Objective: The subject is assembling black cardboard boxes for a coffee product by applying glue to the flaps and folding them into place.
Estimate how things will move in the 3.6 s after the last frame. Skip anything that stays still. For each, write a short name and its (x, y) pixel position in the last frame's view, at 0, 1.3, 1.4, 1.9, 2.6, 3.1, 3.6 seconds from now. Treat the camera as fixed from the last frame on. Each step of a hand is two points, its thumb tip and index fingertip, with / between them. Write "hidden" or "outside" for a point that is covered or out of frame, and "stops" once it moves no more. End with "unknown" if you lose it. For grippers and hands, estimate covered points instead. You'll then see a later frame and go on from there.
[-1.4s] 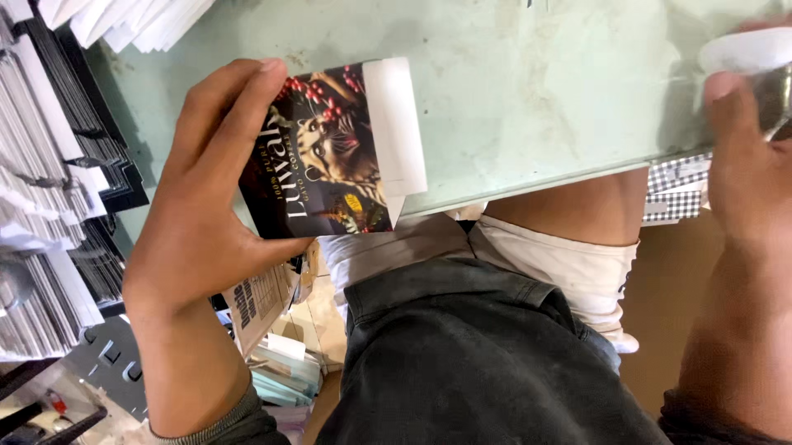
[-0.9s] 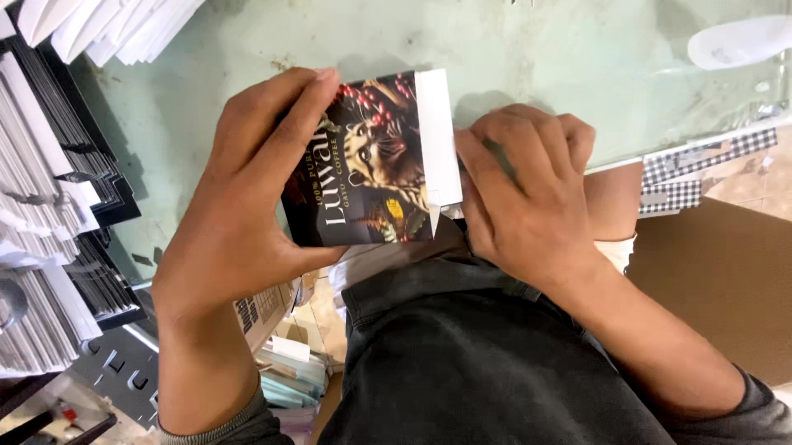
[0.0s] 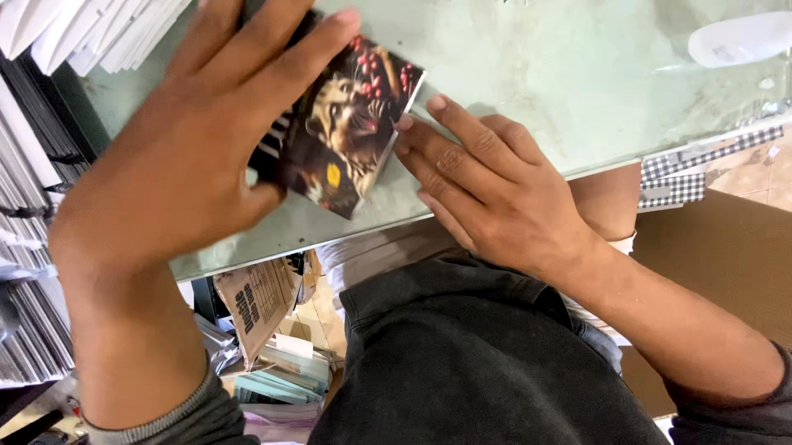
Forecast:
black Luwak coffee box: (337, 121) (335, 82) (334, 82) (335, 81) (336, 81) (342, 82) (335, 68)
left hand: (283, 151)/(344, 22) (400, 186)/(363, 139) (391, 194)/(362, 143) (376, 233)/(348, 158) (387, 213)/(345, 151) (400, 182)/(360, 175) (414, 208)/(351, 160)
right hand: (420, 186)/(397, 142) (401, 171)/(376, 126) (406, 172)/(378, 123) (431, 150)/(416, 105) (401, 170)/(407, 110) (400, 168)/(418, 122) (405, 170)/(406, 118)

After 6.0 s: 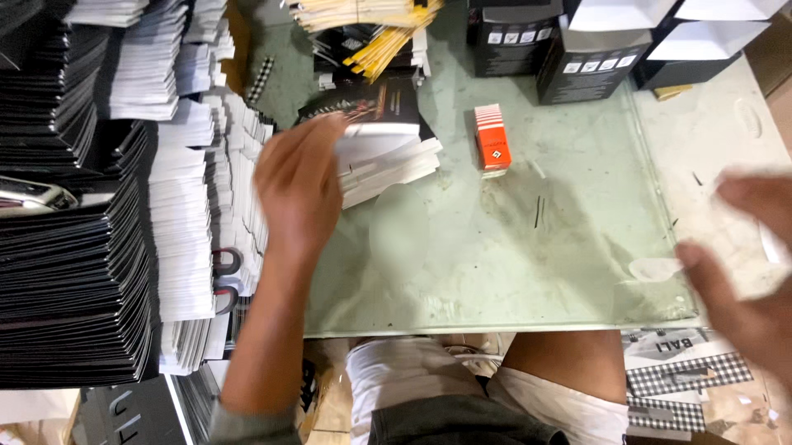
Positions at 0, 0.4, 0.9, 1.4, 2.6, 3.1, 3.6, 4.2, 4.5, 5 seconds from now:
black Luwak coffee box: (361, 114) (452, 221) (500, 245) (503, 263) (468, 298) (483, 326) (461, 266) (514, 267) (511, 294) (510, 304)
left hand: (310, 149)/(342, 125) (426, 350)/(347, 272) (447, 267)/(414, 204) (462, 279)/(440, 302) (448, 319)/(452, 277) (464, 339)/(444, 278) (414, 327)/(445, 280) (465, 265)/(445, 217) (480, 293)/(480, 246) (484, 343)/(487, 295)
right hand: (689, 249)/(730, 186) (543, 263)/(565, 203) (523, 280)/(516, 242) (549, 260)/(563, 290) (504, 327)/(489, 280) (512, 337)/(582, 247) (452, 372)/(469, 278) (503, 301)/(529, 270) (523, 331)/(504, 289) (505, 345)/(507, 298)

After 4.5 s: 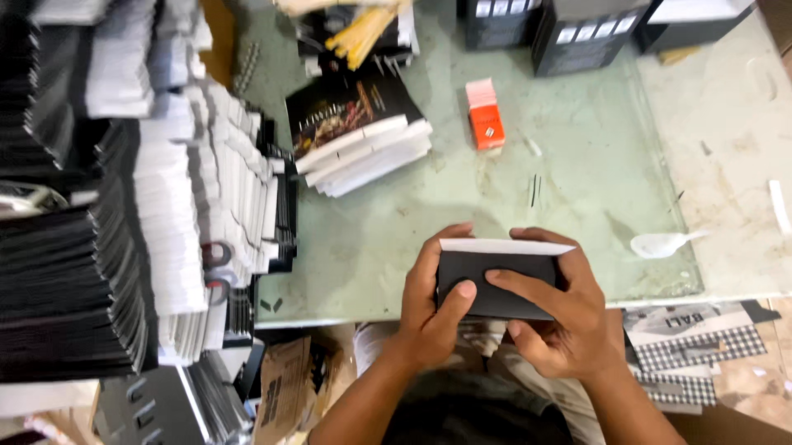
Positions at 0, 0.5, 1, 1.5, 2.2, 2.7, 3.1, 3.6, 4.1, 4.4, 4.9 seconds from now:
black Luwak coffee box: (500, 279) (500, 289) (508, 291) (505, 297) (506, 308) (509, 317) (505, 311) (504, 307) (496, 308) (477, 293) (472, 351)
left hand: (466, 281)/(469, 231) (470, 331)/(476, 281) (476, 302)/(468, 288) (485, 359)/(463, 282) (490, 372)/(463, 245) (491, 383)/(483, 264) (490, 373)/(471, 240) (494, 365)/(471, 241) (490, 354)/(485, 292) (467, 345)/(457, 279) (453, 395)/(450, 348)
right hand: (512, 318)/(493, 274) (496, 331)/(497, 283) (497, 334)/(527, 274) (493, 335)/(508, 284) (498, 353)/(507, 308) (505, 353)/(506, 319) (504, 354)/(505, 320) (507, 346)/(500, 316) (493, 337)/(489, 314) (491, 337)/(487, 289) (492, 429)/(520, 311)

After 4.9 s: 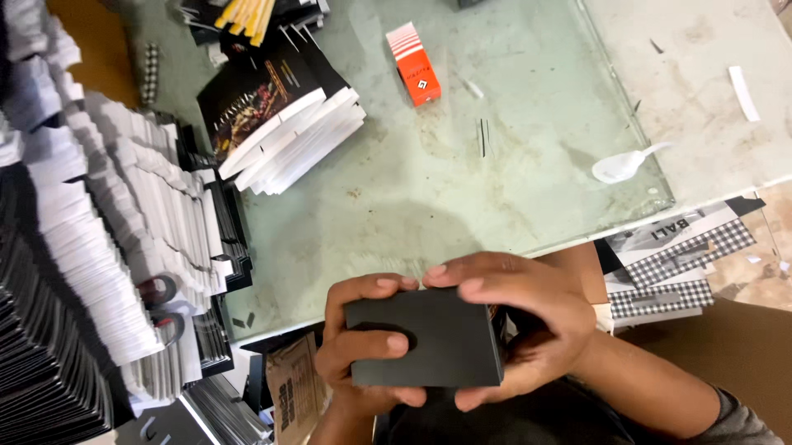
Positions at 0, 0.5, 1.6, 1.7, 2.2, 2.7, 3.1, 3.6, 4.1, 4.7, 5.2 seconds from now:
black Luwak coffee box: (424, 337) (435, 383) (426, 303) (398, 280) (369, 254) (423, 265) (430, 273) (434, 277) (427, 278) (427, 275) (420, 281)
small white glue bottle: (620, 166) (620, 166) (620, 166) (620, 166) (645, 159) (607, 338) (571, 324) (575, 328) (620, 302) (673, 268) (706, 240)
left hand: (410, 389)/(401, 339) outside/(413, 395) (434, 345)/(407, 314) (396, 313)/(371, 288) (383, 287)/(346, 250) (436, 303)/(390, 252) (440, 301)/(395, 266) (443, 307)/(399, 269) (438, 306)/(393, 270) (440, 303)/(390, 270) (436, 307)/(378, 274)
right hand: (461, 411)/(466, 283) (482, 432)/(483, 343) (542, 320)/(552, 295) (667, 214)/(713, 175) (631, 168)/(623, 150) (592, 357)/(560, 333) (554, 342)/(558, 343) (564, 345)/(558, 341) (609, 317)/(628, 325) (660, 280)/(611, 263) (706, 258)/(656, 273)

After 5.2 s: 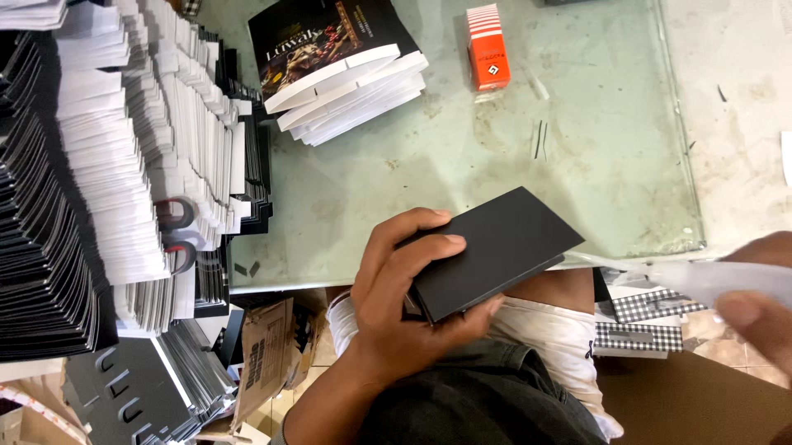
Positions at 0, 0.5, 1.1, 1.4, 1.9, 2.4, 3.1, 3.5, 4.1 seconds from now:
black Luwak coffee box: (490, 256) (446, 242) (492, 277) (525, 318) (516, 309) (523, 284) (488, 297) (489, 306) (490, 313)
small white glue bottle: (730, 284) (660, 174) (632, 186) stops
left hand: (495, 286)/(451, 239) (454, 282)/(410, 222) (490, 327)/(456, 256) (513, 377)/(484, 298) (513, 359)/(460, 247) (510, 357)/(454, 227) (493, 359)/(411, 211) (491, 368)/(404, 230) (495, 371)/(403, 244)
right hand: (725, 301)/(666, 306) (656, 186)/(664, 173) (743, 241)/(700, 175) (583, 356)/(513, 269) (562, 353)/(511, 288) (571, 312)/(515, 252) (524, 329)/(488, 273) (529, 347)/(490, 297) (534, 358)/(491, 307)

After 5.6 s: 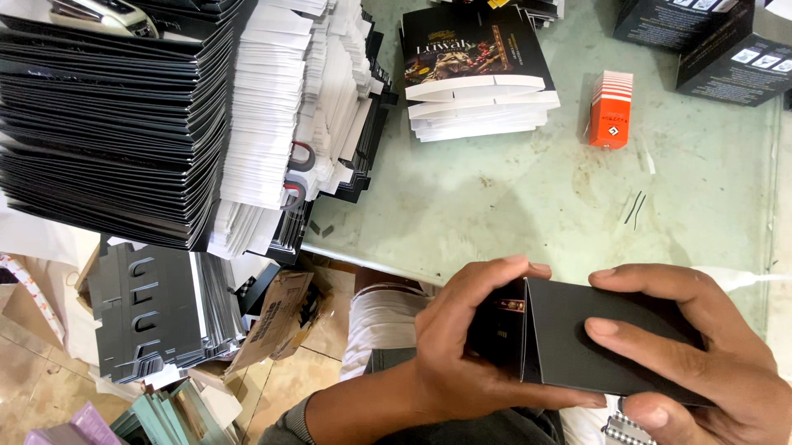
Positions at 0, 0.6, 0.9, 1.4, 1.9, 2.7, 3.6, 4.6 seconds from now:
left hand: (596, 400)/(515, 262) (592, 395)/(539, 274) (592, 392)/(543, 290) (590, 388)/(541, 303) (571, 389)/(527, 297) (585, 390)/(546, 301) (578, 374)/(545, 328) (572, 384)/(573, 370)
right hand: (647, 402)/(594, 325) (624, 392)/(588, 331) (619, 384)/(583, 330) (616, 381)/(577, 332) (605, 398)/(576, 307) (606, 399)/(586, 325) (594, 393)/(590, 347) (613, 417)/(634, 396)

